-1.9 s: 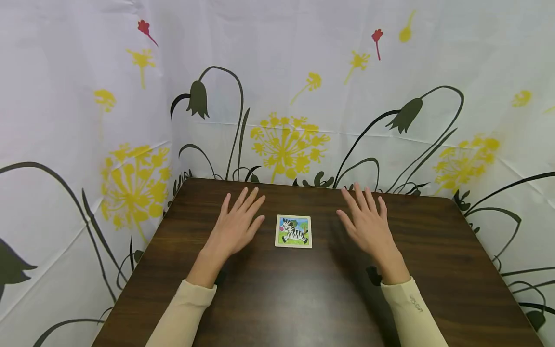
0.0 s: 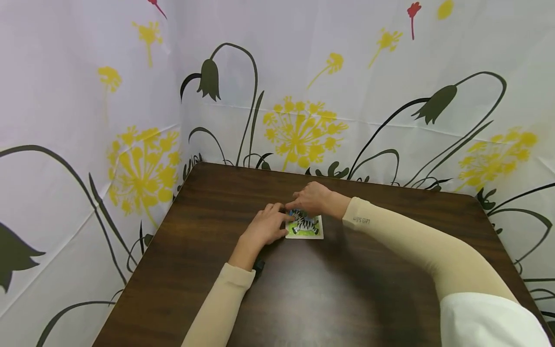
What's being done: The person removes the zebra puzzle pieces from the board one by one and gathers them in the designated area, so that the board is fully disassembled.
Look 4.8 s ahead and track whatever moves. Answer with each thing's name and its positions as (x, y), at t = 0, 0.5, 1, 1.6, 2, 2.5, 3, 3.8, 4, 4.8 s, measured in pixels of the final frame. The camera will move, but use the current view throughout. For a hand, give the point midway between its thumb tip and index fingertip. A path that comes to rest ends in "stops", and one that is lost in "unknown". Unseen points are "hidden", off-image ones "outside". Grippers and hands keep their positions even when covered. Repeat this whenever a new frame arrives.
blue sky corner puzzle piece: (293, 213) (293, 213) (293, 213) (295, 210) (294, 210) (302, 208) (337, 208) (345, 211) stops
right hand: (286, 213) (285, 213) (288, 213) (283, 211) (285, 208) (294, 204) (329, 203) (337, 205) (335, 203) (293, 212)

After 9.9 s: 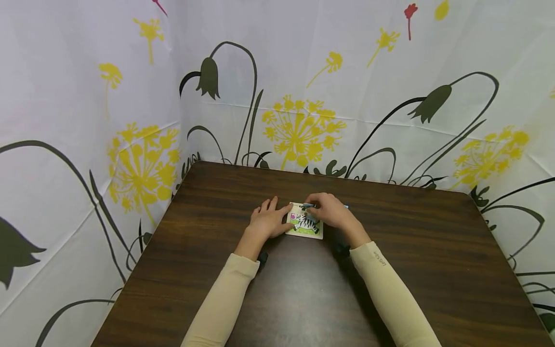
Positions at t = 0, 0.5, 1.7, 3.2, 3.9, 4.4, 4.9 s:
blue and dark green puzzle piece: (309, 205) (324, 200) (358, 210) stops
blue and light green corner puzzle piece: hidden (315, 212) (315, 212) (311, 214) (313, 212) (327, 206) (363, 205)
right hand: (295, 208) (314, 198) (350, 208) (300, 214) (301, 212) (315, 207) (349, 206)

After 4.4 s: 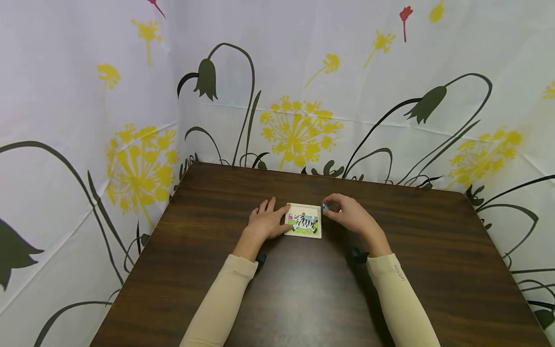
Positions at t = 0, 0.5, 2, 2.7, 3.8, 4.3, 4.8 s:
blue and light green corner puzzle piece: (325, 206) (360, 205) (374, 214) stops
pink zebra muzzle puzzle piece: (292, 218) (292, 218) (292, 218) (291, 217) (295, 214) (304, 210) (326, 216)
right hand: (313, 207) (346, 206) (290, 213) (279, 218) (281, 216) (288, 212) (311, 218)

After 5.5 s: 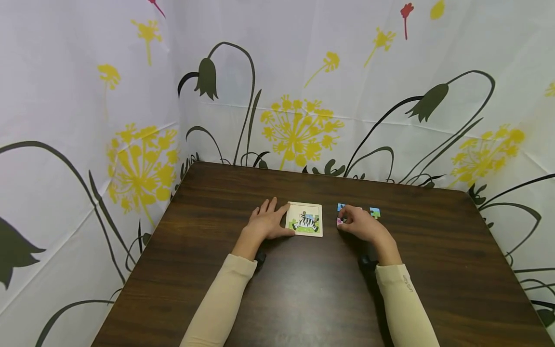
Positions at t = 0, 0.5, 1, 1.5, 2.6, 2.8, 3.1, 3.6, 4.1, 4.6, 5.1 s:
black and white striped puzzle piece: (304, 219) (304, 219) (304, 219) (304, 218) (305, 217) (306, 216) (305, 219) (309, 219) (328, 214) (361, 223) (359, 227)
right hand: (327, 221) (320, 218) (296, 216) (292, 216) (293, 217) (293, 216) (296, 213) (303, 212) (323, 208) (351, 213) (347, 216)

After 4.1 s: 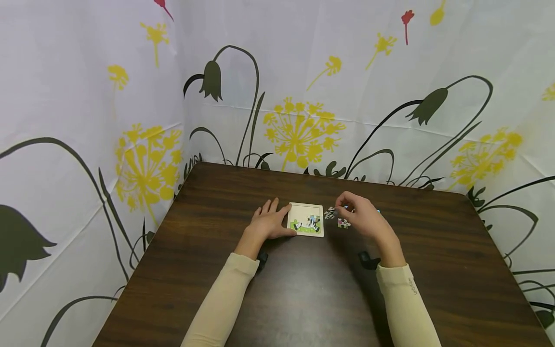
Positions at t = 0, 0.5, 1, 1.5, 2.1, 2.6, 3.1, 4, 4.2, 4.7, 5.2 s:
black and white striped puzzle piece: (330, 214) (361, 223) stops
blue zebra tail puzzle piece: (315, 220) (315, 220) (315, 220) (315, 220) (315, 220) (315, 220) (315, 218) (314, 218) (314, 218) (317, 213) (334, 210)
right hand: (324, 208) (352, 214) (348, 217) (349, 228) (346, 217) (310, 216) (300, 220) (300, 218) (300, 218) (302, 214) (319, 212)

